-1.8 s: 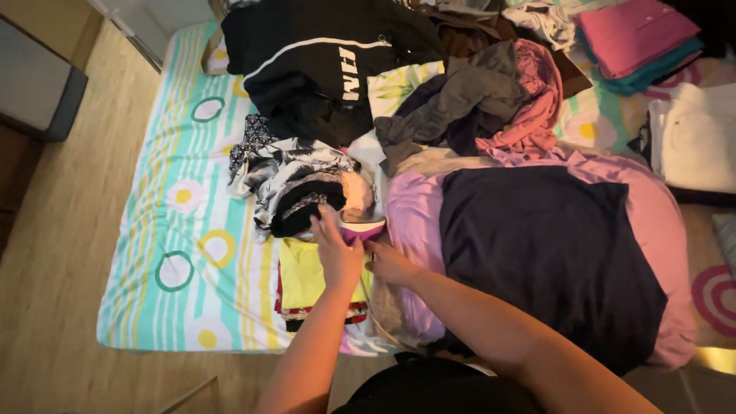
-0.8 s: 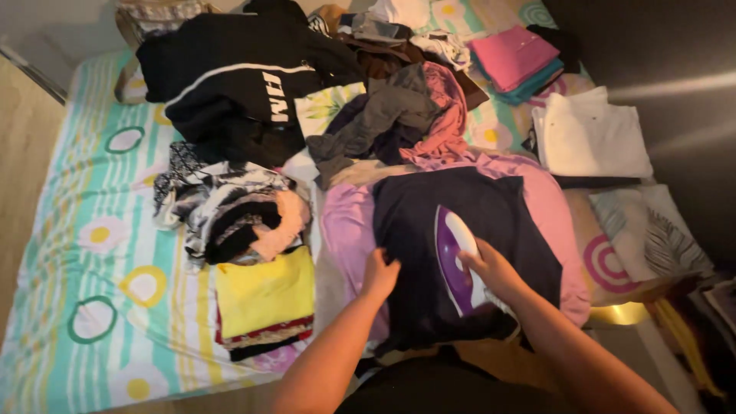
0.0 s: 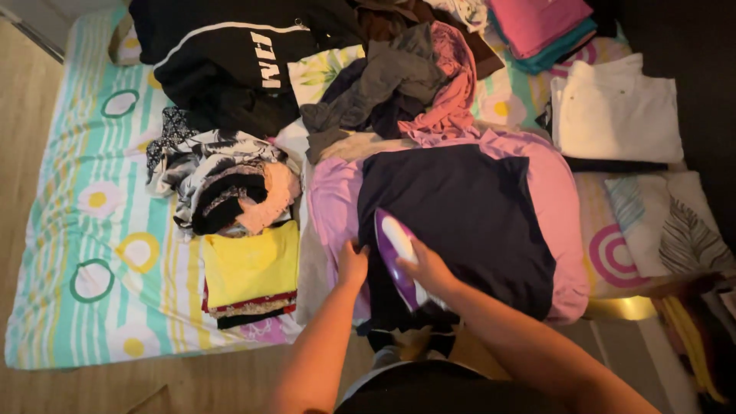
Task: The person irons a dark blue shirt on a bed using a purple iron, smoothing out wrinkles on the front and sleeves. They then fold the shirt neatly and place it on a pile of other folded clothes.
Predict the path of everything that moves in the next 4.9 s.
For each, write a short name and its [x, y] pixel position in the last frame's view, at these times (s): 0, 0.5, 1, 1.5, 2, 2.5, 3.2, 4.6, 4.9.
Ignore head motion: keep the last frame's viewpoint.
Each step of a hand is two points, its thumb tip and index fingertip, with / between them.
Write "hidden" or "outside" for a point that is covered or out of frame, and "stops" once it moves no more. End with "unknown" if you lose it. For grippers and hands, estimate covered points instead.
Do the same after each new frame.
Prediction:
purple and white iron: [400, 258] [399, 248] [471, 257] [511, 233] [524, 228] [513, 248] [482, 219] [461, 188] [474, 204]
left hand: [367, 245]/[358, 240] [390, 244]/[386, 216] [415, 257]/[412, 231] [480, 256]/[481, 229] [484, 259]/[477, 231] [469, 255]/[473, 234] [418, 220]/[419, 205] [404, 201]/[394, 175] [441, 213]/[439, 183]
right hand: [398, 259]/[409, 239] [396, 250]/[404, 234] [464, 256]/[485, 235] [508, 228]/[515, 219] [521, 226]/[529, 220] [513, 251]/[515, 233] [475, 215]/[482, 195] [451, 170]/[462, 167] [466, 191]/[473, 194]

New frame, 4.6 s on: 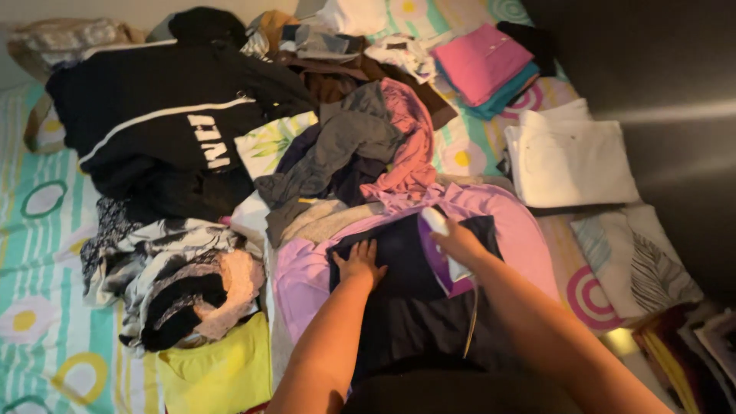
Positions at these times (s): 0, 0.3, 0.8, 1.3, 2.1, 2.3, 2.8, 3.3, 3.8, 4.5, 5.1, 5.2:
purple and white iron: [444, 251] [459, 269] [470, 278] [474, 265] [496, 284] [487, 262] [480, 269] [484, 291] [509, 313] [392, 333] [389, 314] [385, 301]
dark blue shirt: [416, 293] [416, 293] [416, 293] [416, 293] [416, 293] [416, 293] [416, 293] [416, 293] [416, 293] [453, 278] [454, 286] [456, 285]
left hand: [387, 269]/[373, 240] [425, 275]/[419, 243] [446, 289]/[432, 253] [450, 289]/[437, 253] [455, 297]/[451, 262] [453, 297]/[452, 262] [453, 300]/[451, 264] [452, 304]/[451, 270] [437, 333]/[435, 295] [356, 269]/[347, 272] [355, 242]/[349, 243] [348, 238]/[344, 238]
right hand: [432, 235]/[442, 228] [451, 257]/[458, 258] [468, 272]/[469, 254] [470, 259]/[470, 238] [497, 279]/[501, 270] [486, 253]/[488, 253] [478, 263]/[484, 259] [484, 290]/[487, 273] [510, 317]/[508, 302] [384, 342]/[389, 312] [381, 317]/[390, 291] [375, 301]/[386, 275]

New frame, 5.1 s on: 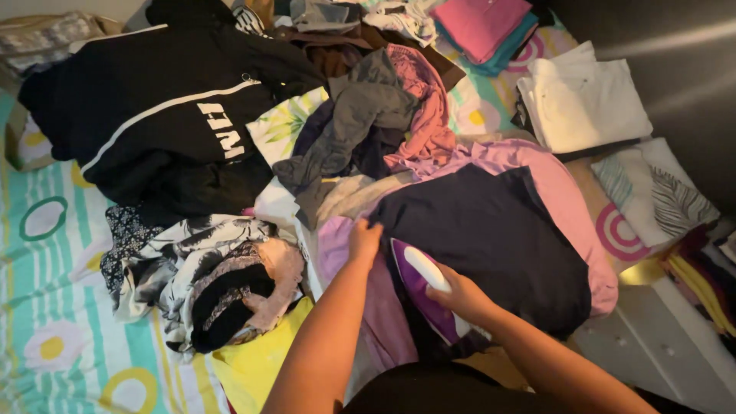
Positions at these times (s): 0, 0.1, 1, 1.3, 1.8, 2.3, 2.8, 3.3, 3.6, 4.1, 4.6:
purple and white iron: [429, 289] [424, 276] [444, 262] [436, 295] [472, 301] [368, 301] [324, 292] [314, 294] [338, 316] stops
dark blue shirt: [483, 253] [484, 252] [485, 260] [485, 260] [485, 260] [485, 260] [485, 260] [485, 260] [485, 260] [504, 265] [666, 346]
left hand: [379, 224]/[371, 225] [370, 221]/[365, 222] [396, 265]/[405, 248] [403, 273]/[400, 254] [438, 299]/[442, 289] [376, 342]/[364, 329] [325, 321]/[315, 303] [327, 323]/[308, 303] [410, 326]/[406, 313] [476, 302]/[467, 289] [729, 364]/outside
right hand: [427, 292]/[429, 265] [419, 277]/[424, 250] [438, 257]/[448, 240] [432, 295]/[432, 262] [464, 296]/[464, 292] [364, 354]/[372, 318] [326, 320]/[326, 304] [334, 341]/[331, 321] [427, 326]/[421, 317] [527, 327]/[519, 301] outside

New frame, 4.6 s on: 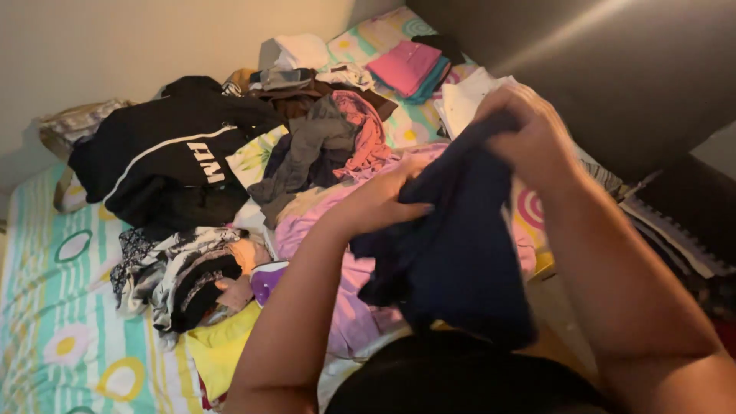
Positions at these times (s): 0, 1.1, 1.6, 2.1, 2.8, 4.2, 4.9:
dark blue shirt: [458, 241] [426, 141] [405, 102] [406, 209] [396, 198] [392, 200] [405, 196]
left hand: [429, 210]/[435, 167] [341, 128]/[336, 120] [342, 127]/[347, 106] [388, 281]/[386, 280] [362, 274]/[352, 248] [414, 237]/[415, 222] [444, 209]/[440, 214]
right hand: [489, 140]/[487, 125] [500, 75]/[495, 72] [505, 61]/[504, 49] [518, 229]/[509, 214] [400, 232]/[391, 231] [468, 227]/[461, 207] [498, 207]/[495, 192]

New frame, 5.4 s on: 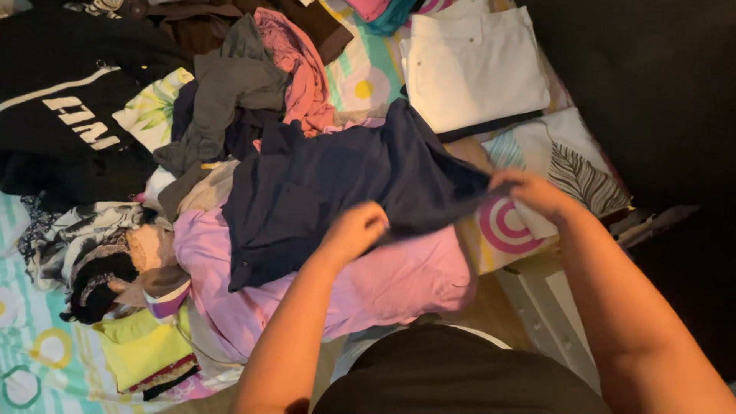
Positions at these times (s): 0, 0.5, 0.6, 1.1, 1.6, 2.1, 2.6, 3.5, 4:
dark blue shirt: [351, 190] [343, 190] [343, 190] [335, 195] [339, 215] [311, 239] [324, 233] [347, 233] [340, 231]
left hand: [385, 223]/[383, 217] [346, 249]/[351, 217] [324, 239]/[327, 209] [282, 262]/[288, 238] [276, 252]/[255, 244] [233, 283]/[207, 255] [312, 236]/[305, 213] [378, 173]/[376, 158] [314, 204]/[312, 192]
right hand: [504, 207]/[489, 198] [409, 247]/[396, 223] [411, 228]/[396, 208] [436, 214]/[422, 201] [297, 278]/[290, 262] [278, 317]/[256, 291] [399, 206]/[394, 194] [436, 156]/[416, 135] [442, 174]/[439, 159]

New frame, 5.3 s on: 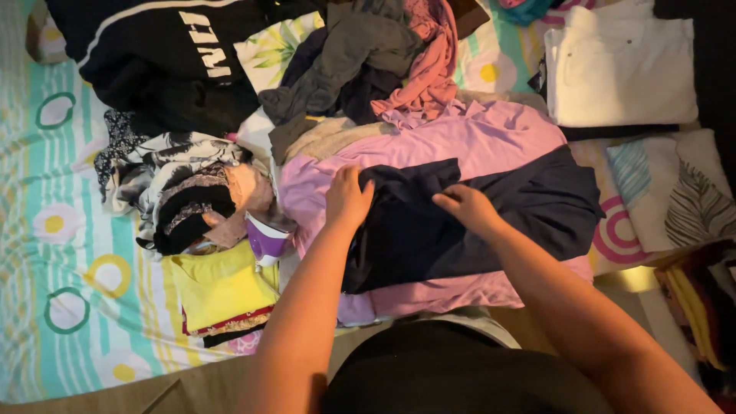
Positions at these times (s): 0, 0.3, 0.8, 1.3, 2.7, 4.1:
dark blue shirt: [466, 221] [465, 216] [459, 226] [472, 222] [476, 217] [493, 126]
left hand: [374, 182]/[360, 168] [364, 171]/[363, 160] [339, 212]/[326, 209] [379, 246]/[382, 248] [464, 194]/[451, 176] [442, 170]/[435, 164]
right hand: [436, 200]/[443, 196] [448, 175]/[443, 165] [447, 219]/[436, 215] [381, 260]/[381, 224] [495, 245]/[495, 246] [545, 174]/[541, 160]

